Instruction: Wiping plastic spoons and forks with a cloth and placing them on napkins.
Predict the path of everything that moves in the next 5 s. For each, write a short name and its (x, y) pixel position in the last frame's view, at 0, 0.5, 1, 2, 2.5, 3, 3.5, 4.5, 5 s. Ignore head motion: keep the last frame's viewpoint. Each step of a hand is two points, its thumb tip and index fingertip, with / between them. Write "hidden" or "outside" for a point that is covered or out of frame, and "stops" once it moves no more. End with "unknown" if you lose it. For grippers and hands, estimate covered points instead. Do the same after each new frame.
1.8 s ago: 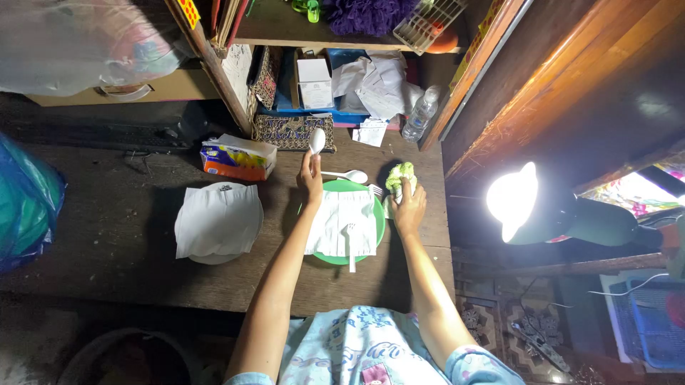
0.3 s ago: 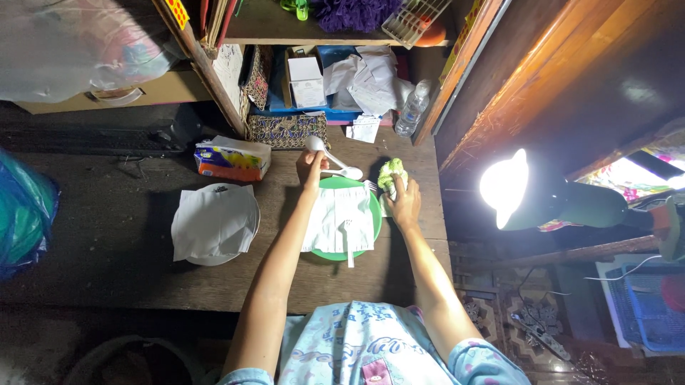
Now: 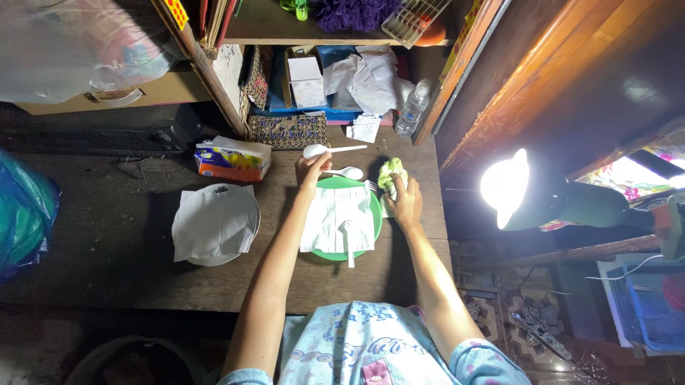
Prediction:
white plastic spoon: (332, 150) (335, 150) (340, 148) (342, 152) stops
green and white cloth: (392, 178) (386, 169) (384, 166) (374, 159) (371, 156) (372, 158) (358, 161) (358, 159) (378, 158)
right hand: (386, 195)/(392, 175) (384, 186)/(388, 164) (383, 184)/(385, 161) (374, 179)/(373, 158) (371, 176)/(371, 155) (373, 176)/(371, 156) (361, 183)/(358, 161) (360, 181)/(356, 159) (380, 178)/(379, 157)

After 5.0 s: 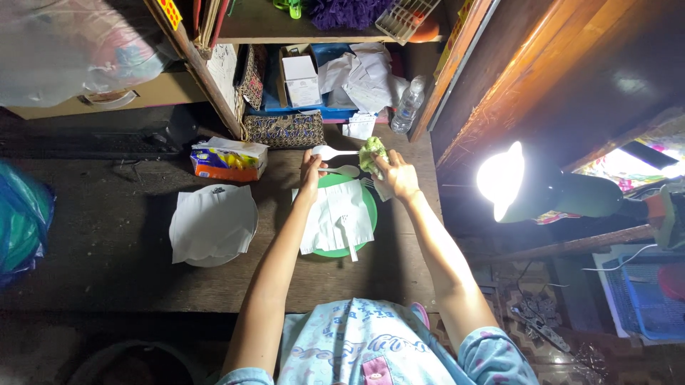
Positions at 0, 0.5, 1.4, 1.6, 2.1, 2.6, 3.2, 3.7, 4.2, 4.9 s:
green and white cloth: (372, 157) (353, 159) (356, 160) (351, 160) (366, 160) (351, 162) (357, 161) (361, 160) (355, 160) (368, 159)
right hand: (374, 177)/(373, 156) (355, 181)/(352, 159) (358, 181)/(354, 159) (355, 181)/(351, 160) (368, 180)/(365, 157) (356, 183)/(351, 161) (361, 182)/(357, 159) (364, 180)/(361, 158) (359, 180)/(355, 158) (371, 177)/(368, 156)

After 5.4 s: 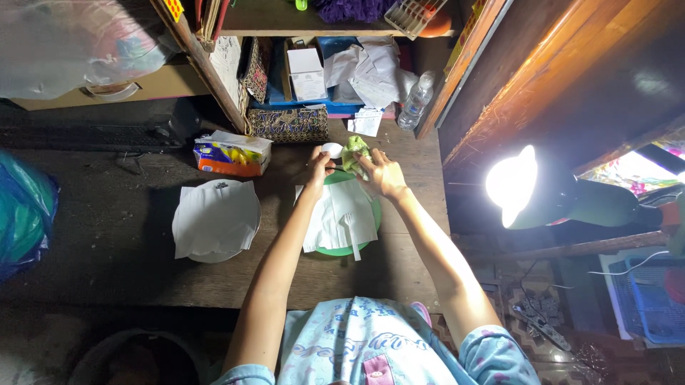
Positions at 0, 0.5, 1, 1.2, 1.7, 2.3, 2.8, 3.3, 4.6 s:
left hand: (329, 152)/(328, 147) (321, 148)/(320, 142) (327, 150)/(326, 145) (327, 150)/(327, 144) (319, 149)/(317, 141) (319, 149)/(319, 143) (323, 149)/(322, 144) (320, 134)/(328, 151) (331, 152)/(330, 142)
right hand: (358, 177)/(355, 155) (368, 174)/(369, 147) (356, 176)/(357, 151) (356, 177)/(354, 148) (369, 176)/(371, 145) (363, 173)/(361, 138) (363, 175)/(365, 147) (371, 153)/(369, 146) (360, 168)/(363, 145)

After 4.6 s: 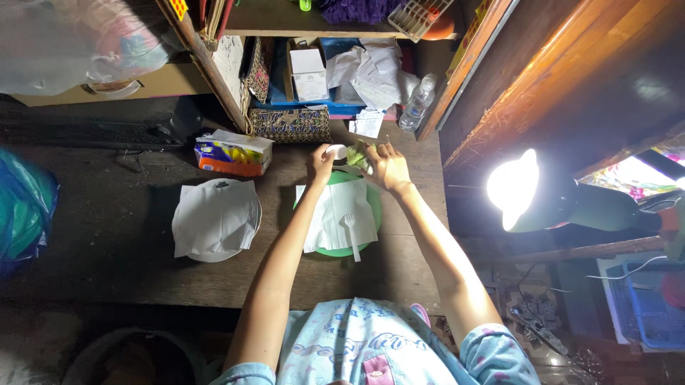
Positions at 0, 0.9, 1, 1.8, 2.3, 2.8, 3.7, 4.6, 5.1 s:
green and white cloth: (361, 157) (372, 153) (373, 154) (360, 160) (374, 162) (357, 162) (356, 164) (360, 165) (369, 165)
left hand: (334, 152)/(333, 142) (326, 154)/(325, 147) (321, 151)/(319, 145) (329, 154)/(327, 148) (321, 155)/(318, 150) (330, 159)/(327, 155) (330, 160)/(326, 155) (328, 159)/(325, 155) (321, 156)/(319, 151)
right hand: (362, 169)/(366, 145) (377, 165)/(374, 144) (379, 161)/(376, 144) (366, 162)/(360, 151) (380, 162)/(373, 152) (365, 164)/(359, 153) (363, 170)/(358, 158) (366, 167)/(363, 159) (377, 166)/(370, 155)

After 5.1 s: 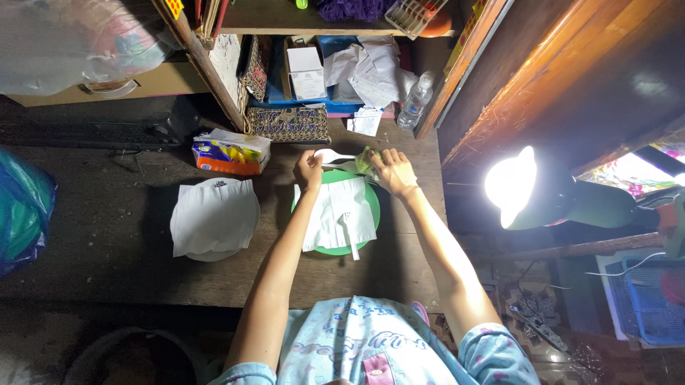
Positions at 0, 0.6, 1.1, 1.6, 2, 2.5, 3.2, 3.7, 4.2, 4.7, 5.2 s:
left hand: (321, 155)/(318, 150) (333, 161)/(330, 156) (323, 157)/(319, 152) (327, 155)/(324, 151) (329, 158)/(326, 153) (324, 157)/(319, 152) (327, 159)/(323, 154) (326, 158)/(320, 153) (329, 160)/(326, 156) (326, 156)/(321, 151) (331, 160)/(327, 155)
right hand: (377, 164)/(370, 153) (363, 171)/(358, 156) (377, 163)/(369, 152) (370, 176)/(369, 156) (365, 177)/(368, 158) (378, 177)/(381, 157) (363, 177)/(368, 160) (374, 175)/(376, 159) (364, 175)/(365, 160) (378, 175)/(379, 157) (360, 179)/(358, 155)

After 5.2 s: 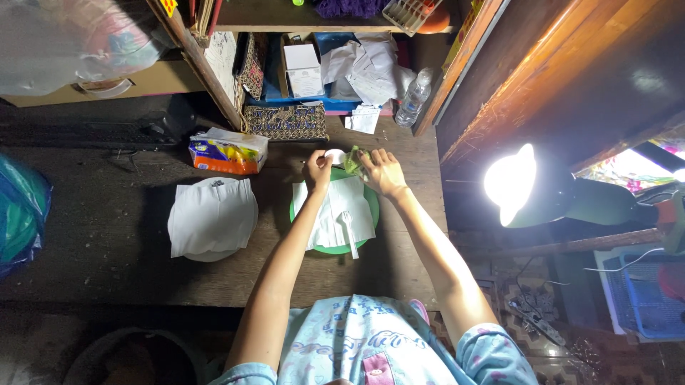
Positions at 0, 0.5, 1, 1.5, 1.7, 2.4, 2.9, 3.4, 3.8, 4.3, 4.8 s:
white plastic spoon: (341, 156) (343, 153) (344, 155) (348, 155) (348, 155) (346, 155) (341, 157) (349, 162) (348, 169) (361, 166) (362, 177)
green and white cloth: (356, 161) (383, 165) (360, 161) (378, 166) (378, 166) (376, 167) (399, 176) (411, 161) stops
left hand: (332, 157)/(328, 152) (325, 152)/(320, 147) (338, 155)/(334, 150) (330, 152)/(327, 148) (332, 153)/(328, 148) (328, 153)/(323, 148) (321, 154)/(319, 151) (330, 158)/(328, 153) (334, 163)/(331, 160) (320, 169)/(319, 172) (336, 190)/(333, 180)
right hand: (361, 176)/(359, 152) (385, 173)/(385, 153) (363, 169)/(363, 151) (383, 173)/(381, 155) (381, 171)/(379, 153) (380, 174)/(382, 156) (411, 170)/(405, 152) (368, 173)/(369, 156) (360, 174)/(361, 169) (370, 172)/(370, 174) (370, 183)/(370, 180)

